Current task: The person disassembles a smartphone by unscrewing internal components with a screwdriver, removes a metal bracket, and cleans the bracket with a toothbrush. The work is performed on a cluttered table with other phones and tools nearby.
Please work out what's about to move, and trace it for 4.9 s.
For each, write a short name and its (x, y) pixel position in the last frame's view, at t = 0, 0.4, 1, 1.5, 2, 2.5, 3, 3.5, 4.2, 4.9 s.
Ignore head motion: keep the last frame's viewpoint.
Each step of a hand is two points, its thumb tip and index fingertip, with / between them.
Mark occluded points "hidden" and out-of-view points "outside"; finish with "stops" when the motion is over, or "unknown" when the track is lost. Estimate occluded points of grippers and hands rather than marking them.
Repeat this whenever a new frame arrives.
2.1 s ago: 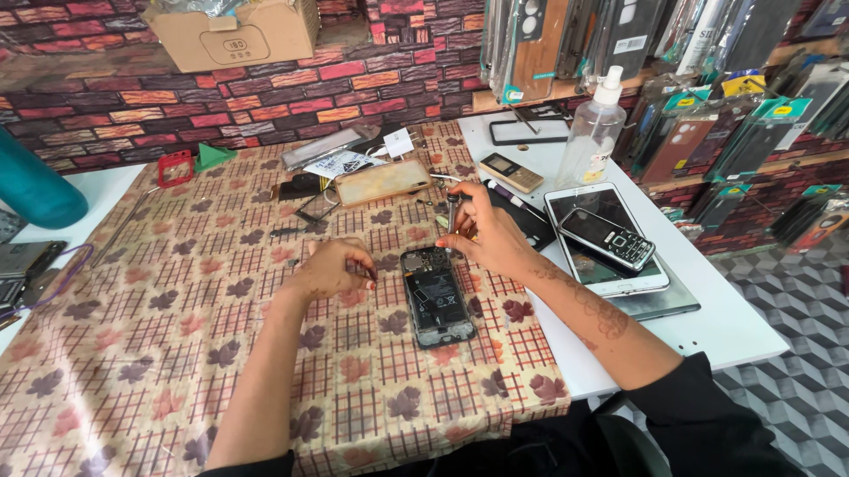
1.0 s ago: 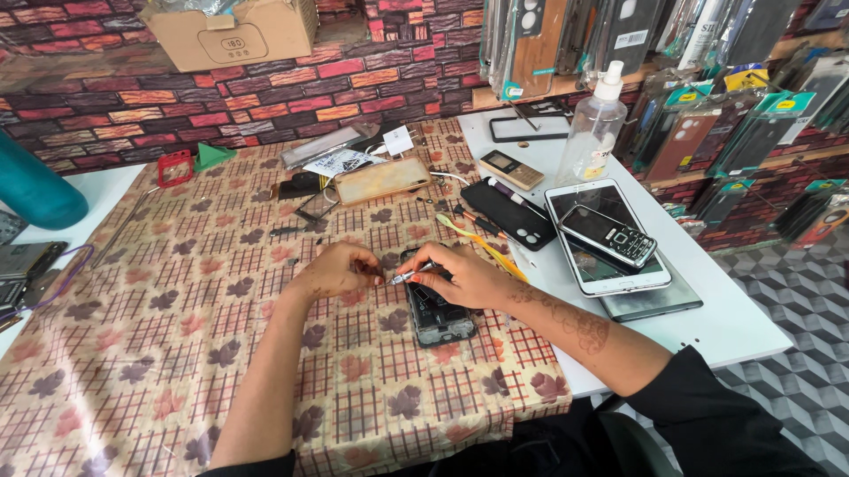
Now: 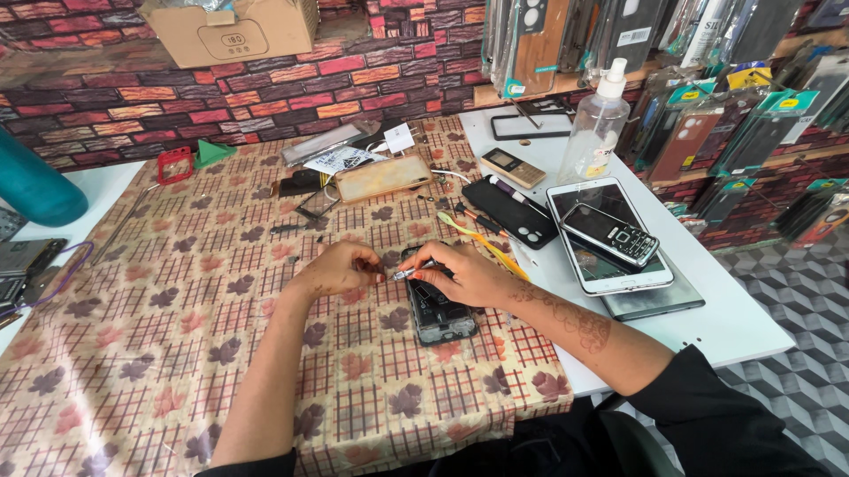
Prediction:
silver precision screwdriver: (415, 269) (416, 268) (419, 263) (431, 239) (432, 238) (432, 239) (430, 237) (403, 226) stops
left hand: (379, 282)/(377, 271) (378, 280)/(379, 271) (378, 279)/(379, 271) (393, 291)/(375, 265) (403, 302)/(381, 269) stops
right hand: (416, 278)/(415, 266) (417, 277)/(419, 265) (418, 272)/(415, 261) (432, 242)/(435, 227) (432, 243)/(433, 227) (434, 245)/(432, 229) (432, 243)/(435, 230) (396, 227)/(400, 194) (401, 232)/(401, 185) (404, 236)/(410, 189)

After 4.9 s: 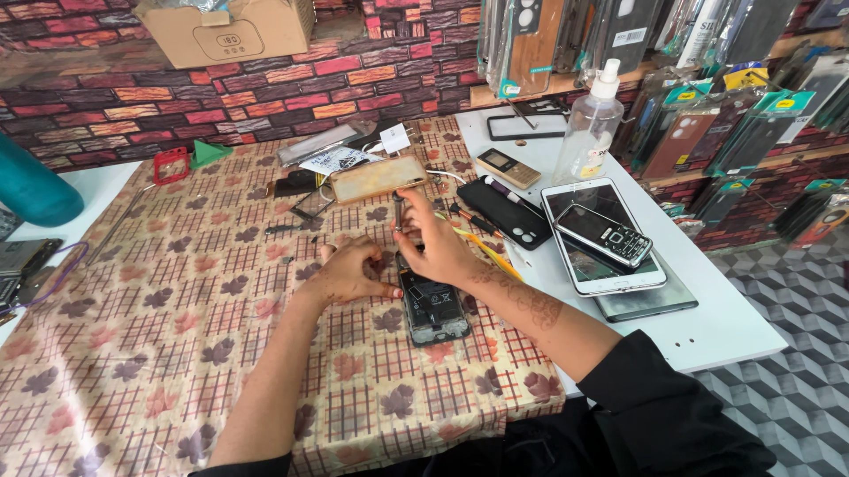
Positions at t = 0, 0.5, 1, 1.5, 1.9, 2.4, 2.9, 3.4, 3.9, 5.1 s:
silver precision screwdriver: (398, 221) (404, 218) (397, 225) (404, 222) (400, 229) (400, 229) (402, 222) (397, 224) (397, 224) (443, 197)
right hand: (396, 237)/(402, 190) (397, 235)/(407, 189) (395, 244)/(403, 197) (399, 232)/(412, 192) (394, 240)/(407, 199) (396, 242)/(409, 203) (399, 233)/(409, 196) (396, 234)/(401, 196) (405, 237)/(395, 197) (437, 208)/(452, 162)

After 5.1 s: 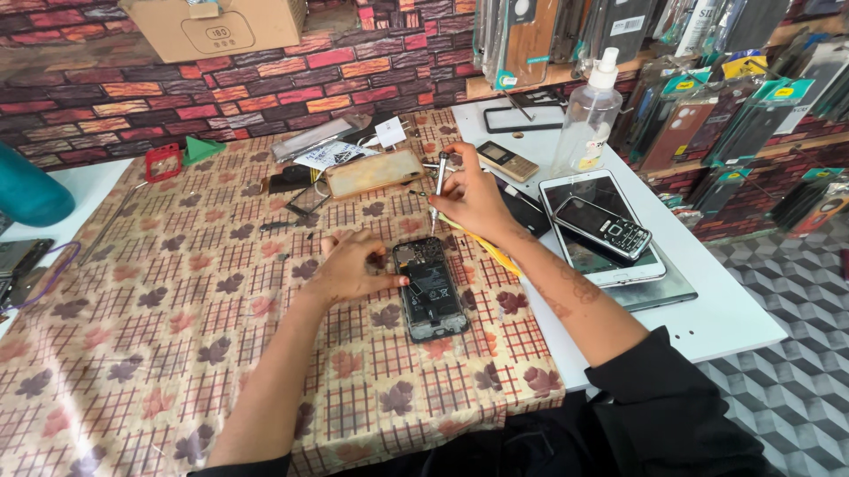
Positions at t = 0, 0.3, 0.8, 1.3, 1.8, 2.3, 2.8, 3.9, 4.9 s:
right hand: (434, 201)/(448, 154) (434, 203)/(444, 156) (433, 204)/(444, 158) (428, 218)/(426, 173) (435, 210)/(423, 174) (430, 212)/(423, 175) (430, 205)/(438, 166) (431, 209)/(425, 165) (426, 206)/(424, 163)

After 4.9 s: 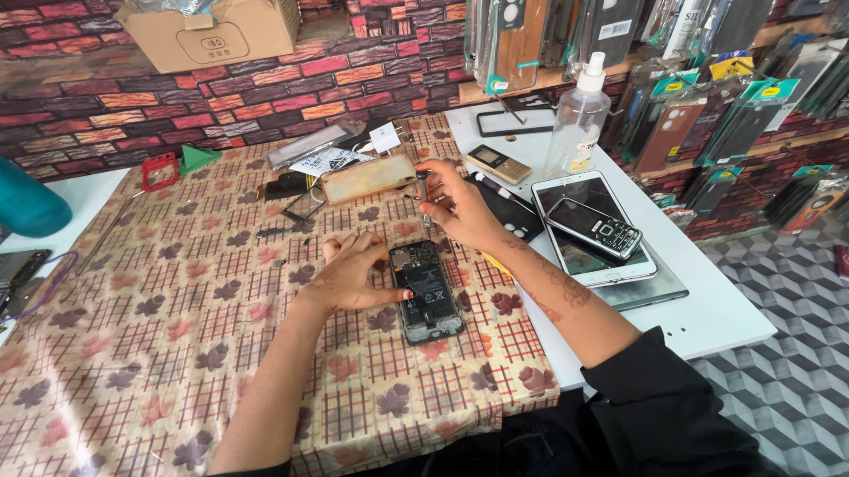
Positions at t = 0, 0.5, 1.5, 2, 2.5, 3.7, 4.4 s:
silver precision screwdriver: (423, 201) (428, 202) (426, 203) (413, 209) (400, 224) (399, 230) (389, 240)
left hand: (406, 305)/(385, 263) (398, 264)/(385, 261) (397, 271)/(381, 264) (403, 270)/(398, 252) (366, 260)/(379, 254) (368, 267)/(366, 265) (369, 268)/(365, 268)
right hand: (422, 211)/(419, 168) (431, 207)/(416, 173) (432, 208)/(417, 173) (417, 215)/(415, 172) (402, 232)/(399, 193) (399, 236)/(393, 200) (387, 245)/(379, 211)

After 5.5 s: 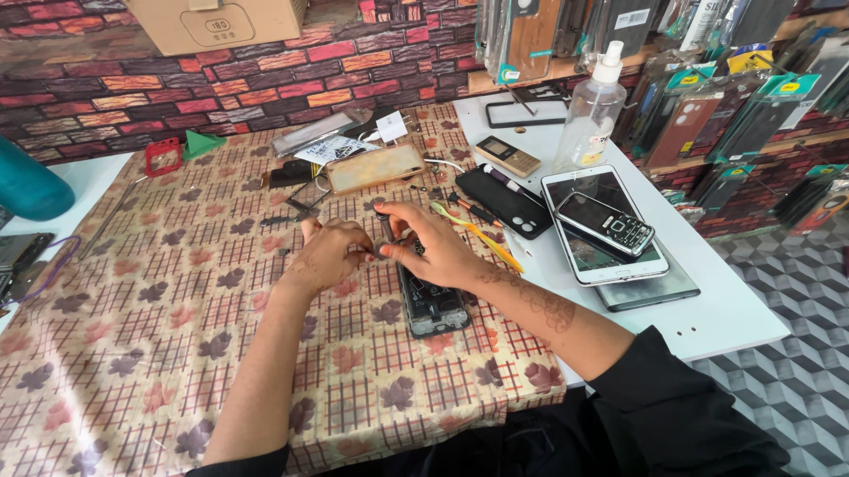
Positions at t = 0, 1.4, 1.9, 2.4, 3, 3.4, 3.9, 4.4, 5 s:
silver precision screwdriver: (389, 233) (393, 227) (391, 229) (388, 228) (387, 231) (391, 229) (394, 227) (392, 230) (410, 209)
left hand: (362, 257)/(368, 254) (365, 267)/(371, 259) (355, 263)/(369, 256) (365, 268)/(367, 258) (365, 271)/(368, 260) (368, 260)/(366, 251) (368, 263)/(363, 257) (384, 268)/(390, 252) (384, 264)/(391, 255)
right hand: (388, 252)/(382, 207) (394, 245)/(383, 195) (392, 245)/(382, 199) (388, 244)/(380, 201) (387, 245)/(375, 207) (389, 241)/(379, 203) (396, 238)/(385, 197) (394, 236)/(380, 203) (411, 213)/(412, 180)

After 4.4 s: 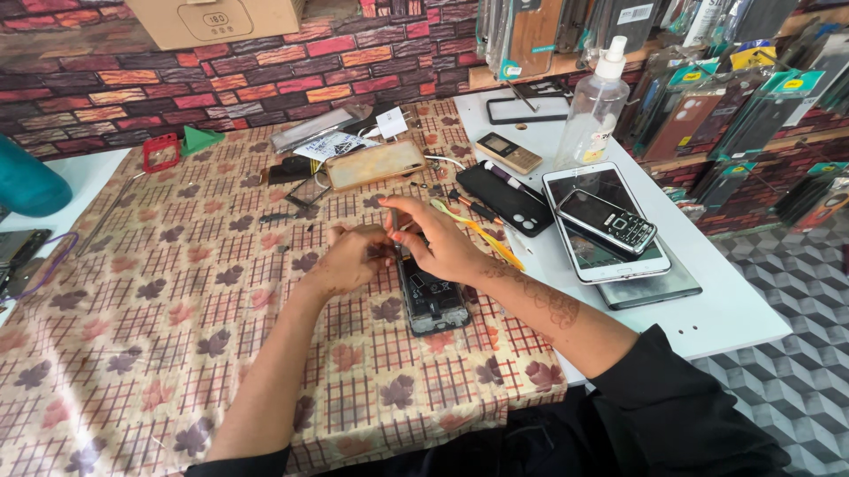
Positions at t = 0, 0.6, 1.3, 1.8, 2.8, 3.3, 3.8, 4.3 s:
silver precision screwdriver: (394, 228) (412, 207) (404, 215) stops
left hand: (385, 266)/(392, 251) (385, 263)/(392, 253) (353, 254)/(364, 245) (356, 259)/(369, 246) (353, 263)/(367, 247) (340, 250)/(356, 246) (343, 253)/(358, 249) (399, 277)/(383, 237)
right hand: (396, 234)/(382, 201) (413, 211)/(413, 178) (405, 220)/(400, 190) (389, 224)/(387, 180) (396, 225)/(393, 181) (405, 223)/(390, 180) (398, 226)/(398, 181) (396, 222)/(391, 182)

